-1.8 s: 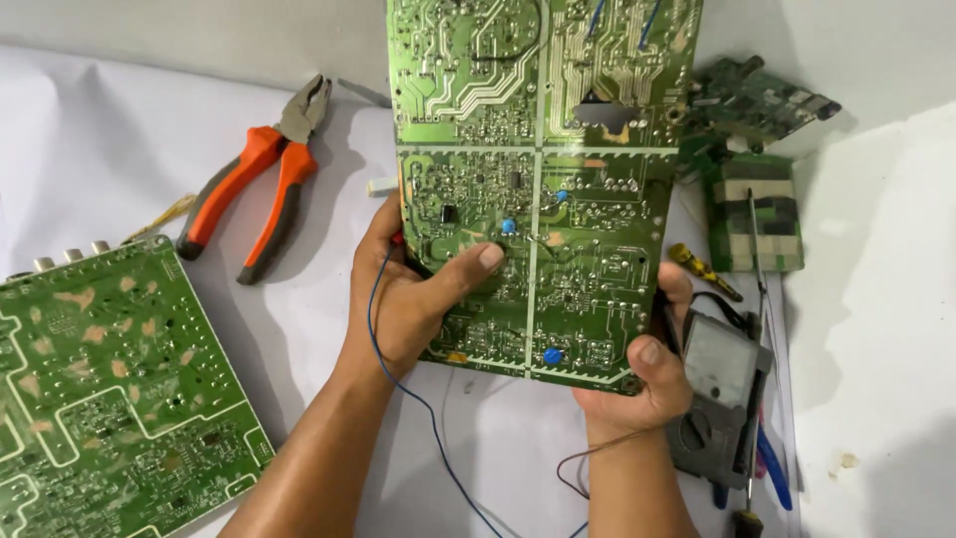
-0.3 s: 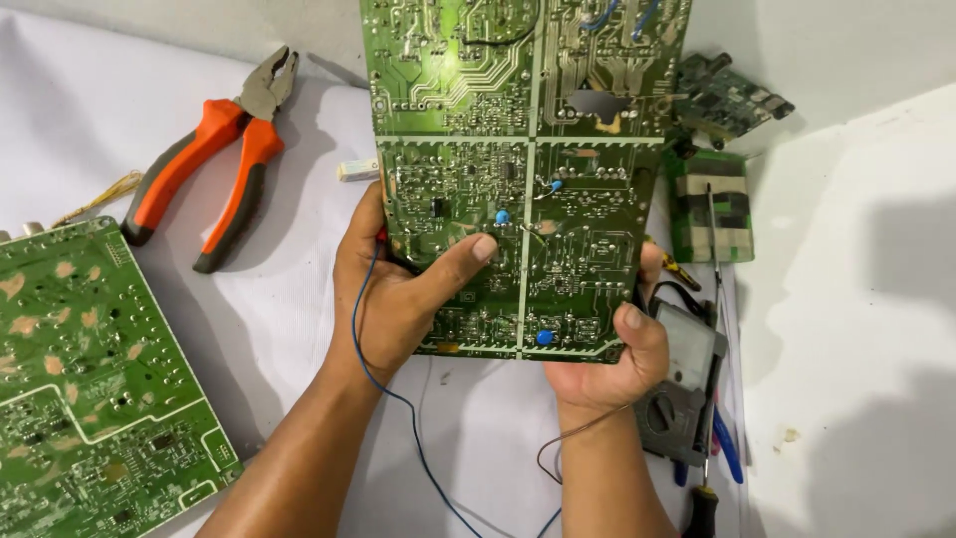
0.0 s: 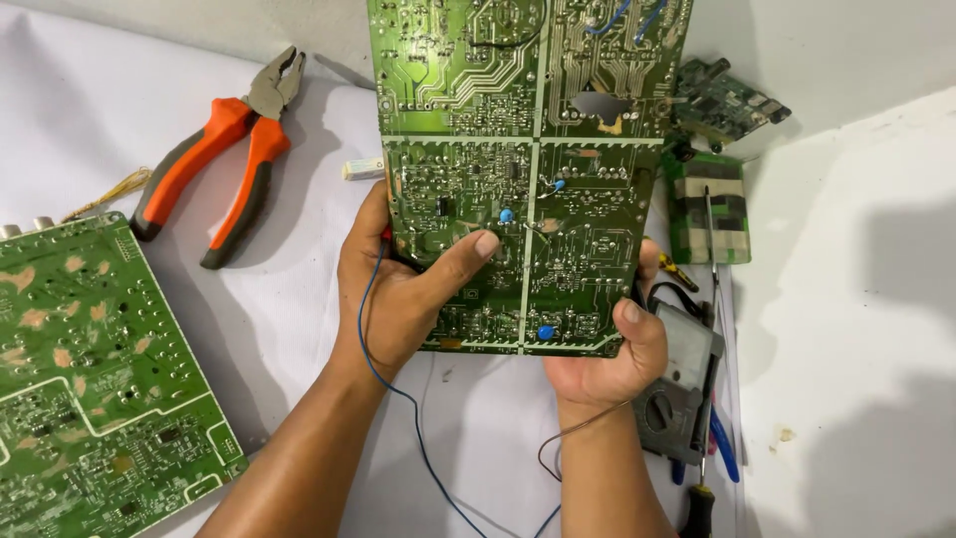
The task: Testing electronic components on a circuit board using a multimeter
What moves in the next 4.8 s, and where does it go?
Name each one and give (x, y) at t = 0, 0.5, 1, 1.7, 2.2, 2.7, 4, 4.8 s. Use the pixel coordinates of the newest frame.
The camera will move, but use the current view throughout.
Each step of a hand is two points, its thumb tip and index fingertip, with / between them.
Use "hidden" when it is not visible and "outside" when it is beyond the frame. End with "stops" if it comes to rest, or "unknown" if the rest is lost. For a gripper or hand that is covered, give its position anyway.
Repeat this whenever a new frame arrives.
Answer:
large green circuit board with white cross: (530, 146) (532, 144) (536, 143) (537, 144) (536, 143) (482, 139) (501, 129) (529, 129)
red multimeter probe: (387, 235) (387, 236) (389, 239) (389, 239) (389, 238) hidden (362, 226) (475, 252)
black multimeter probe: hidden hidden hidden hidden hidden hidden (582, 271) (593, 293)
left hand: (487, 236)/(448, 188) (452, 237)/(442, 193) (451, 250)/(443, 205) (448, 255)/(443, 198) (446, 257)/(445, 205) (412, 239)/(405, 204) (447, 227)/(414, 153) (511, 249)/(502, 229)
right hand: (625, 307)/(648, 248) (627, 306)/(646, 248) (625, 303)/(648, 227) (632, 295)/(627, 215) (630, 298)/(639, 223) (579, 246)/(578, 219) (541, 261)/(578, 214) (583, 265)/(567, 257)

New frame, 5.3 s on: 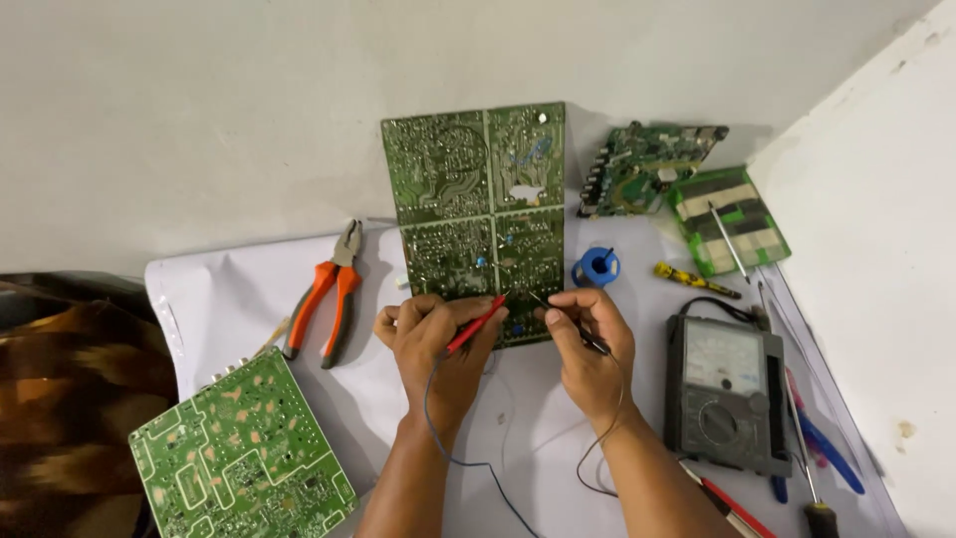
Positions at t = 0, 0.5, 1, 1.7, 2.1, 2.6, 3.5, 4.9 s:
left hand: (502, 305)/(490, 308) (504, 316)/(472, 326) (504, 317)/(487, 321) (504, 310)/(489, 312) stops

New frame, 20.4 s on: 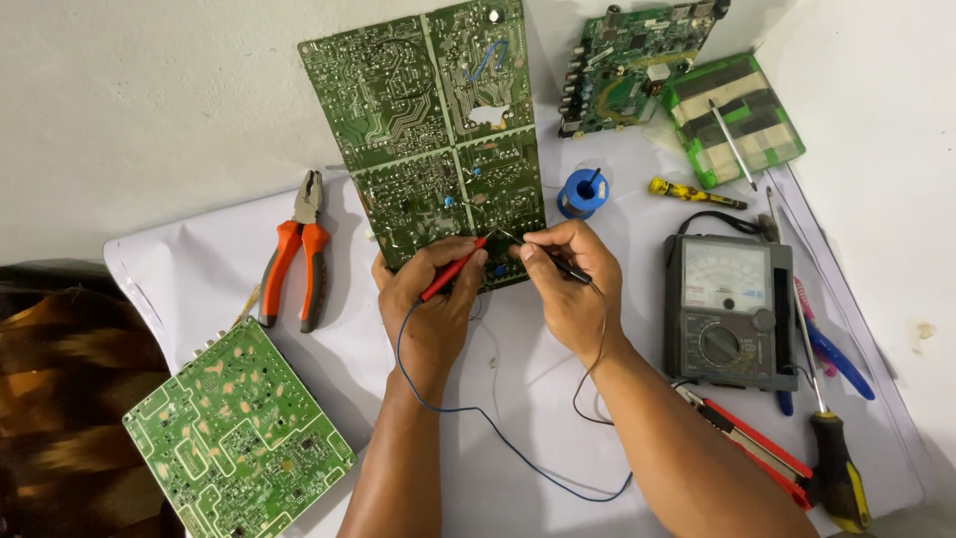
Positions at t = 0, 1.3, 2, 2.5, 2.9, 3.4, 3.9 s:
black multimeter probe: (556, 262) (557, 258) (561, 260) (553, 257) (541, 243) stops
right hand: (527, 248)/(525, 243) (527, 245)/(523, 241) (529, 243)/(532, 236) (525, 246)/(528, 240) (530, 246)/(523, 227) (525, 249)/(518, 227) (521, 250)/(513, 226)

